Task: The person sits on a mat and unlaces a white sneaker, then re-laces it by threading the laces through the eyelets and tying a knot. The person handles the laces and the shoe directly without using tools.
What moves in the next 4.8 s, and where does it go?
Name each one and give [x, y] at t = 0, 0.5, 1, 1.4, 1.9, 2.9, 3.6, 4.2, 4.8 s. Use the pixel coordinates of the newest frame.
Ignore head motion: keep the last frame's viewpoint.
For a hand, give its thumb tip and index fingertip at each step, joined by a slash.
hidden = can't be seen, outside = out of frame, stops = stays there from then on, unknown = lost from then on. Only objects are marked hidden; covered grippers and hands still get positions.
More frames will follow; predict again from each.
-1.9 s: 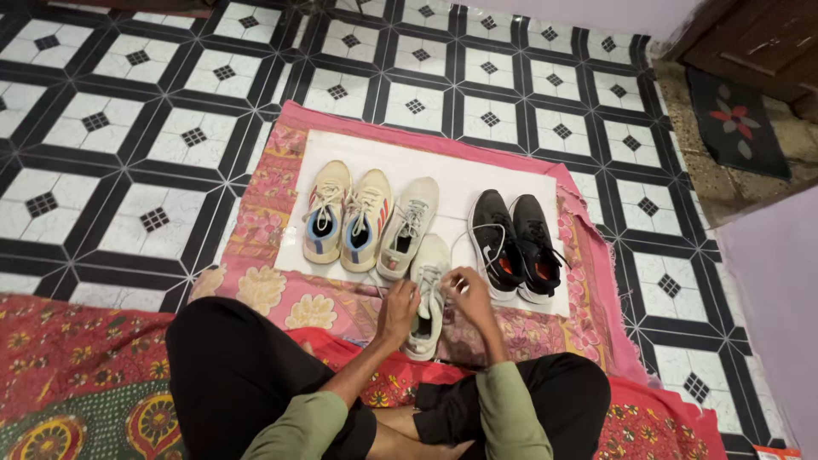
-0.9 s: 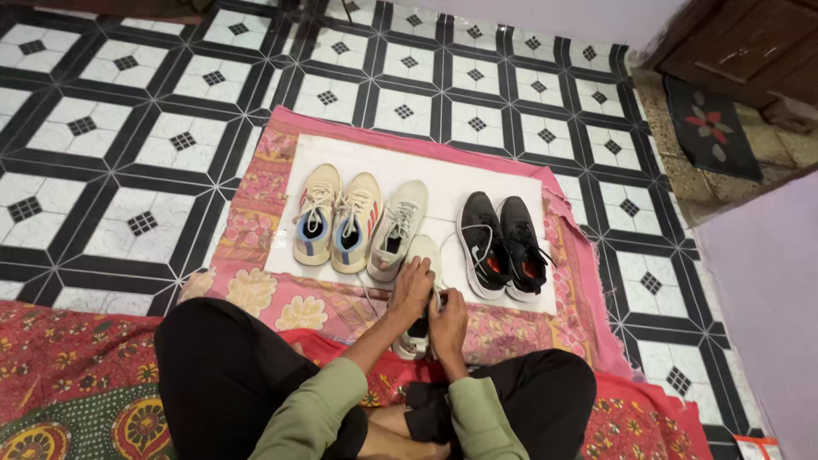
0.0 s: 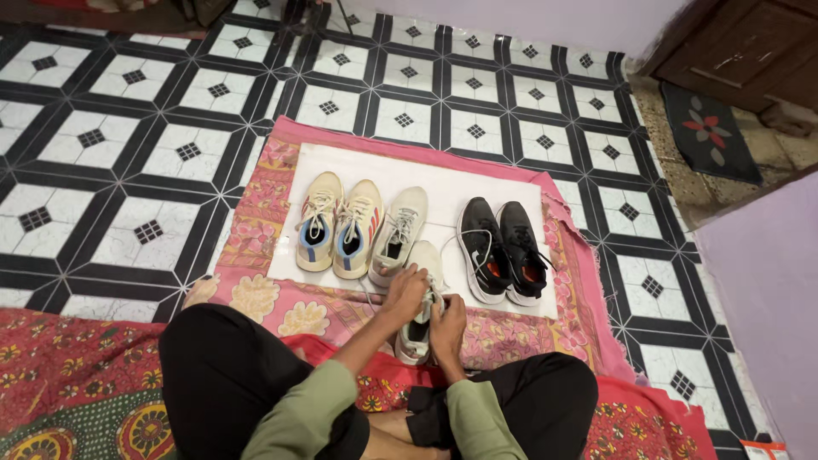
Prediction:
left hand: [418, 297]/[421, 288] [422, 297]/[424, 290] [434, 300]/[428, 292] [427, 304]/[427, 296] [428, 298]/[424, 291] [425, 299]/[426, 294] [411, 316]/[402, 294] [402, 309]/[395, 300] [397, 309]/[391, 300]
right hand: [436, 301]/[443, 299] [435, 299]/[439, 300] [439, 300]/[441, 300] [439, 299]/[444, 303] [436, 297]/[438, 300] [438, 297]/[440, 301] [428, 304]/[424, 282] [436, 274]/[435, 276] [457, 263]/[458, 269]

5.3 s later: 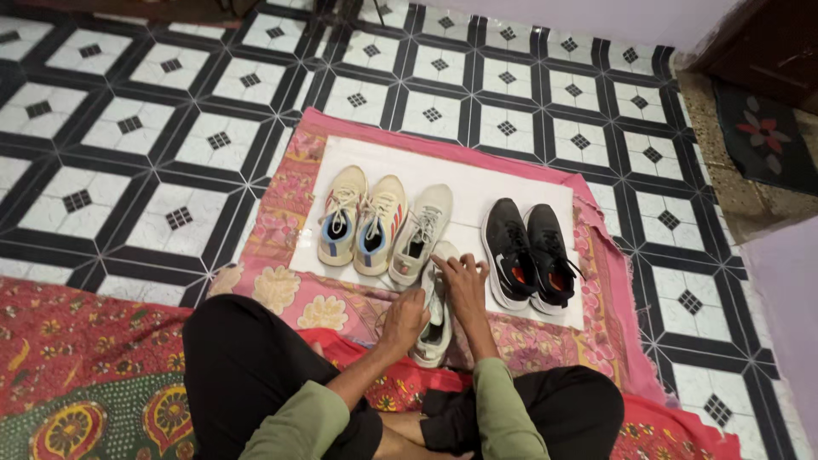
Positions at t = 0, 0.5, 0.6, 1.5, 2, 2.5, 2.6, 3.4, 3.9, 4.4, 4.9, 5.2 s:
white shoelace: [438, 279] [472, 272] [471, 274] [495, 277] [499, 265] [500, 280] [490, 284] [491, 292] [492, 292] [477, 273] [466, 262] [456, 253]
right hand: [441, 277]/[434, 259] [529, 260]/[530, 253] [493, 267]/[490, 258] [458, 277]/[448, 262] [493, 252]/[495, 254] [478, 275]/[480, 264] [449, 281]/[448, 271] [445, 265]/[443, 269] [429, 276]/[437, 277] [467, 248]/[474, 249] [441, 280]/[419, 270] [438, 284]/[429, 278]

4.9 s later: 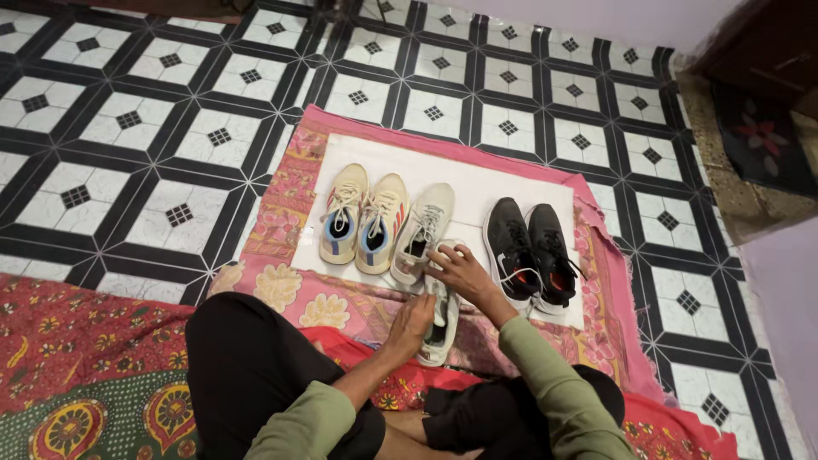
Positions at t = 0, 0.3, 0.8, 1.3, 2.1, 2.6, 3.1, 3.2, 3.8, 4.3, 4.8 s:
white shoelace: [470, 256] [460, 246] [503, 236] [480, 246] [480, 237] [493, 219] [500, 256] [496, 256] [513, 246] [501, 251] [514, 246]
left hand: [426, 307]/[430, 301] [426, 307]/[429, 303] [429, 312]/[435, 306] [428, 312]/[435, 304] [430, 314]/[439, 304] [436, 309]/[434, 299] [417, 288]/[410, 282] [418, 292]/[409, 283] [428, 313]/[418, 292] [428, 310]/[416, 299] [434, 313]/[424, 306]
right hand: [445, 273]/[424, 263] [442, 277]/[433, 271] [533, 216]/[544, 205] [447, 273]/[443, 269] [455, 271]/[444, 262] [509, 176]/[509, 176] [490, 284]/[490, 283] [473, 277]/[477, 276] [527, 243]/[527, 247] [462, 273]/[467, 276] [529, 247]/[531, 252]

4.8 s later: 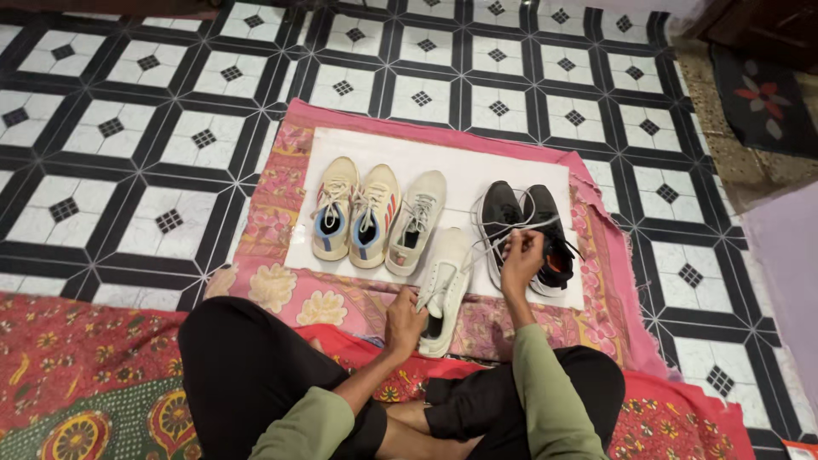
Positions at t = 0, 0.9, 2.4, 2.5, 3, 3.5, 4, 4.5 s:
white shoelace: [501, 233] [496, 230] [499, 231] [497, 232] [506, 233] [526, 267] [523, 269] [453, 271]
left hand: [424, 305]/[413, 298] [419, 300]/[410, 293] [432, 309]/[443, 283] [431, 313]/[439, 289] [431, 296]/[427, 280] [458, 342]/[465, 341] [318, 215]/[321, 216] [434, 272]/[430, 264]
right hand: [516, 232]/[518, 237] [475, 253]/[478, 252] [491, 264]/[495, 262] [497, 263]/[502, 260] [647, 299]/[643, 300] [626, 263]/[612, 264] [809, 298]/[815, 301] [468, 262]/[468, 268]

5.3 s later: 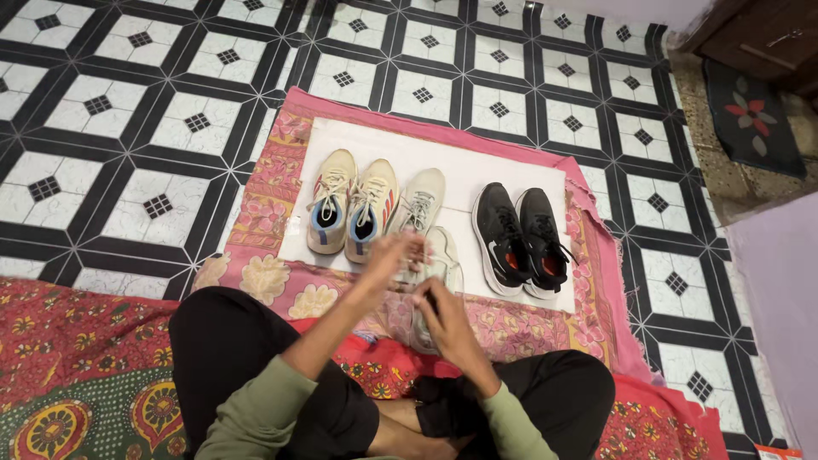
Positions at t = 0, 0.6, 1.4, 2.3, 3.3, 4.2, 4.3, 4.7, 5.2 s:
white shoelace: [424, 275] [465, 280] [448, 270] [500, 261] [485, 237] [491, 273] [488, 281] [485, 162] [511, 242]
left hand: [408, 232]/[427, 247] [354, 203]/[368, 206] [446, 285]/[454, 272] [269, 188]/[275, 186] [442, 276]/[445, 267] [367, 317]/[371, 329] [359, 308]/[367, 316] [370, 247]/[385, 241] [414, 266]/[418, 245]
right hand: [416, 300]/[420, 300] [475, 265]/[474, 265] [454, 283]/[450, 284] [518, 284]/[519, 282] [445, 287]/[451, 274] [463, 310]/[456, 310] [467, 311]/[459, 309] [501, 222]/[496, 221] [476, 269]/[479, 263]

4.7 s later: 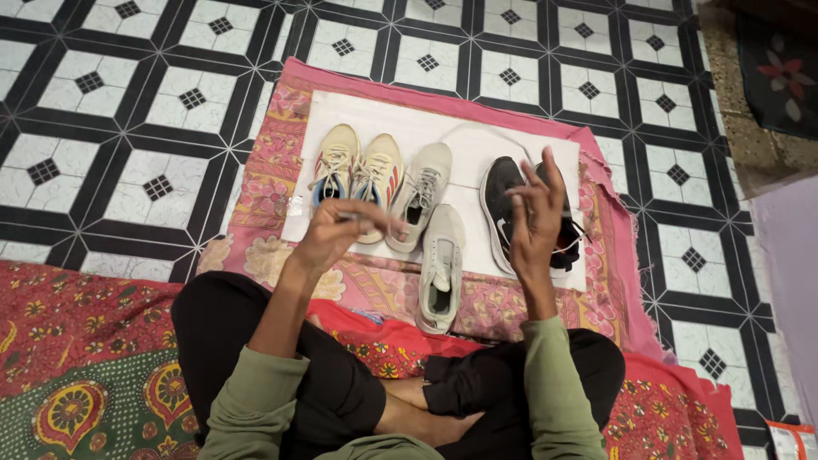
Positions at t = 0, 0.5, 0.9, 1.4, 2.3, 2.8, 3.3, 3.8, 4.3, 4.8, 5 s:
white shoelace: [492, 133] [521, 218] [514, 219] [504, 215] stops
left hand: [371, 227]/[386, 221] [419, 245]/[423, 223] [430, 253]/[428, 255] [426, 251]/[427, 248] [422, 240]/[426, 239] [424, 241]/[427, 241] [427, 241]/[431, 242] [431, 243]/[436, 236] [426, 243]/[429, 240] [436, 252]/[437, 242] [437, 259]/[428, 237]
right hand: [509, 198]/[504, 197] [484, 246]/[486, 241] [465, 246]/[466, 241] [448, 243]/[451, 238] [442, 251]/[442, 246] stops

